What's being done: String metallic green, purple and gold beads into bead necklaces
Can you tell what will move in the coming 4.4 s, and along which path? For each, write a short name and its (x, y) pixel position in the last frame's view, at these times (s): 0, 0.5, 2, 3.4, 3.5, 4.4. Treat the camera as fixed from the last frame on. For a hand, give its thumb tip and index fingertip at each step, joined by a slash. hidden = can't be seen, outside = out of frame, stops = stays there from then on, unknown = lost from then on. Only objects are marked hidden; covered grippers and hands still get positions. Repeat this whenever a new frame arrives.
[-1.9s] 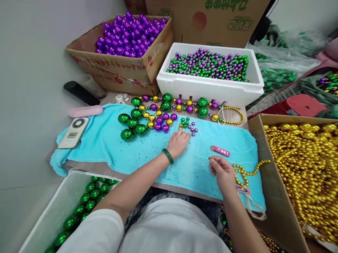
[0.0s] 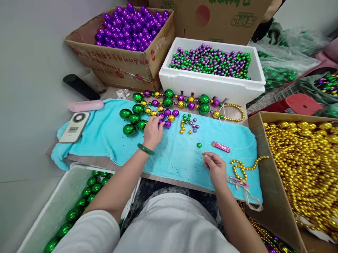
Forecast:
long beading needle with thread: (192, 139) (194, 146) (191, 144) (201, 137) (199, 138) (193, 139)
small green bead: (199, 145) (202, 151) (198, 153) (211, 150) (210, 151) (204, 152)
medium purple bead: (161, 121) (164, 122) (180, 130) (206, 142) (204, 144) (198, 145)
left hand: (166, 123)/(167, 120) (168, 124)/(165, 119) (178, 130)/(179, 124) (193, 131)/(194, 128) (189, 124)/(190, 121) (185, 127)/(187, 123)
right hand: (204, 155)/(203, 155) (206, 156)/(204, 156) (202, 156)/(200, 157) (213, 153)/(211, 154) (212, 155)/(211, 156) (206, 155)/(205, 156)

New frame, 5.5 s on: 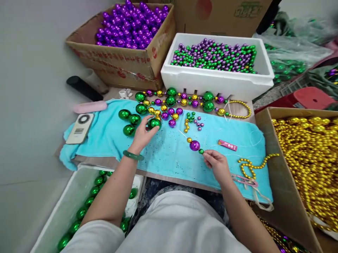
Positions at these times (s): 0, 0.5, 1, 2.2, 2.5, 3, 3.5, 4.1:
long beading needle with thread: (188, 139) (183, 140) (183, 141) (186, 144) (186, 141) (187, 144) (184, 141) (173, 133)
small gold bead: (190, 140) (186, 142) (187, 143) (191, 147) (190, 145) (191, 147) (188, 144) hidden
large green bead: (154, 124) (158, 129) (162, 130) (180, 140) (179, 136) (179, 138) (180, 137) (185, 147)
left hand: (159, 127)/(155, 117) (151, 124)/(162, 126) (156, 125)/(166, 126) (177, 141)/(184, 128) (174, 137)/(181, 124) (176, 138)/(181, 124) (176, 136)/(180, 125) (171, 128)/(175, 128)
right hand: (203, 154)/(203, 155) (202, 155)/(202, 157) (204, 156)/(204, 158) (203, 156)/(204, 158) (201, 155)/(201, 157) (201, 154)/(201, 152) (201, 154)/(201, 149) (189, 144)/(185, 137)

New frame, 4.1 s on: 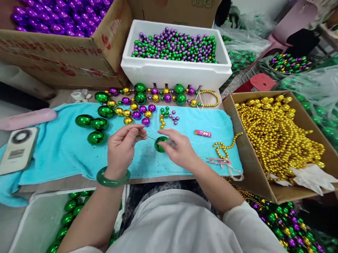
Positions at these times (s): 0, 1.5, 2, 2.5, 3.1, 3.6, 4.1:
long beading needle with thread: (142, 133) (164, 126) (154, 128) (151, 131) (152, 125) (159, 125) (151, 127)
large green bead: (161, 144) (172, 140) stops
small lilac bead: hidden (148, 108) (131, 111) (129, 114) (165, 137) (172, 135) (167, 138)
medium gold bead: hidden hidden hidden hidden hidden (146, 107) (127, 111)
left hand: (137, 128)/(142, 127) (147, 107)/(151, 105) (128, 110)/(132, 107) (125, 112)/(128, 109) (147, 115)/(149, 113) (145, 106)/(147, 102) (122, 108)/(129, 109)
right hand: (162, 141)/(158, 134) (175, 138)/(176, 140) (168, 141)/(169, 144) (167, 143)/(168, 145) (167, 139)/(169, 141) (173, 137)/(175, 140) (169, 141)/(171, 143)

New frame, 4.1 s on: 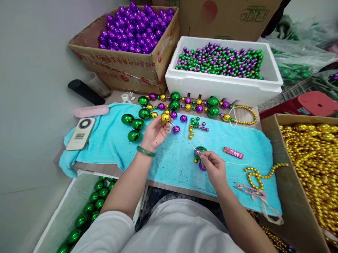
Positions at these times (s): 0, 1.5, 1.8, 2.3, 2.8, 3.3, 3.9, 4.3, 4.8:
long beading needle with thread: (184, 137) (194, 139) (195, 139) (195, 140) (196, 142) (202, 135) (206, 131) (196, 135) (194, 134)
small lilac bead: (198, 152) (203, 149) (205, 149) (207, 150) (205, 150) (212, 150) (217, 147) (209, 150) (206, 149)
medium gold bead: (165, 118) (181, 122) (182, 122) (183, 127) (190, 132) (205, 142) (212, 139) (202, 142) (199, 141)
small green bead: hidden hidden hidden hidden hidden hidden (193, 115) (183, 119) (188, 128)
left hand: (162, 115)/(167, 117) (178, 121)/(181, 116) (179, 121)/(182, 117) (182, 129)/(184, 119) (189, 138)/(192, 125) (198, 127)/(198, 130) (194, 116)/(193, 114) (182, 119)/(182, 115) (183, 126)/(181, 112)
right hand: (200, 155)/(200, 158) (207, 151)/(206, 154) (208, 152)/(207, 154) (210, 152)/(209, 154) (208, 151)/(206, 153) (215, 152)/(211, 153) (221, 151)/(218, 153) (213, 153)/(211, 155) (209, 151)/(208, 154)

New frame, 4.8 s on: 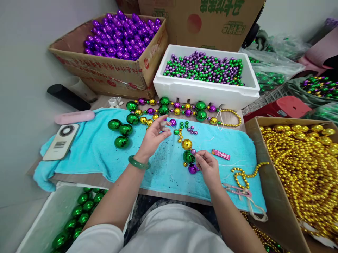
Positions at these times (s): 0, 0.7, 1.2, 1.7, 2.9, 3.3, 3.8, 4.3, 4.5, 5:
long beading needle with thread: (181, 138) (178, 141) (173, 141) (166, 143) (137, 134) (152, 133) (161, 137) (161, 138) (157, 139) (156, 136)
small lilac bead: (193, 152) (193, 155) (189, 157) (182, 157) hidden hidden hidden hidden hidden hidden
medium gold bead: (187, 145) (186, 149) (182, 149) (177, 150) (161, 157) (160, 158) (160, 160) stops
small green bead: (176, 132) (180, 142) (176, 143) (171, 145) hidden hidden hidden (159, 157) stops
medium purple bead: hidden (160, 126) (158, 127) (155, 135) (155, 150) (154, 153) (162, 160) stops
small gold bead: hidden hidden hidden hidden hidden hidden hidden (148, 120) (142, 119) (162, 143)
left hand: (170, 131)/(168, 117) (157, 123)/(158, 125) (155, 126)/(155, 123) (153, 137)/(150, 127) (133, 123)/(138, 125) (161, 123)/(161, 126) (180, 140)/(181, 139) (147, 120)/(147, 117) (142, 120)/(140, 117) (119, 127)/(118, 128)
right hand: (196, 154)/(196, 157) (195, 158)/(196, 161) (191, 159)/(192, 162) (185, 159)/(186, 161) (152, 145)/(150, 145) (158, 149)/(154, 151) (167, 154)/(165, 152) (169, 153)/(170, 155) (166, 154)/(168, 156) (165, 152)/(167, 153)

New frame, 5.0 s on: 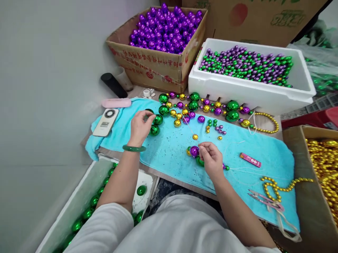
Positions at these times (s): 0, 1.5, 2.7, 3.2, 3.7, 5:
long beading needle with thread: (190, 129) (179, 137) (181, 137) (167, 125) (146, 113) hidden
small green bead: (227, 168) (227, 168) (227, 168) (227, 168) (227, 168) (264, 153)
medium purple bead: (223, 167) (223, 167) (223, 167) (223, 167) (223, 167) (256, 152)
small gold bead: (216, 163) (216, 163) (216, 163) (216, 163) (216, 163) (243, 148)
large green bead: (200, 161) (200, 161) (200, 161) (200, 161) (200, 161) (227, 145)
medium gold bead: (189, 153) (189, 153) hidden (187, 151) hidden (210, 141)
small green bead: (189, 148) (189, 148) hidden hidden hidden (203, 139)
medium purple bead: (194, 151) (194, 151) (194, 151) (184, 140) hidden (195, 136)
small gold bead: (195, 137) (189, 148) (187, 143) hidden hidden (188, 134)
large green bead: hidden (160, 117) (164, 128) (176, 133) (172, 140) (178, 131)
left hand: (156, 117)/(155, 117) (155, 115)/(160, 115) (167, 138)/(163, 119) (160, 120)/(165, 122) (161, 124)/(164, 120) unknown
right hand: (199, 146)/(198, 147) (191, 151)/(190, 154) (188, 145)/(190, 146) (185, 139)/(184, 134) (171, 132)/(167, 133) (268, 156)/(267, 156)

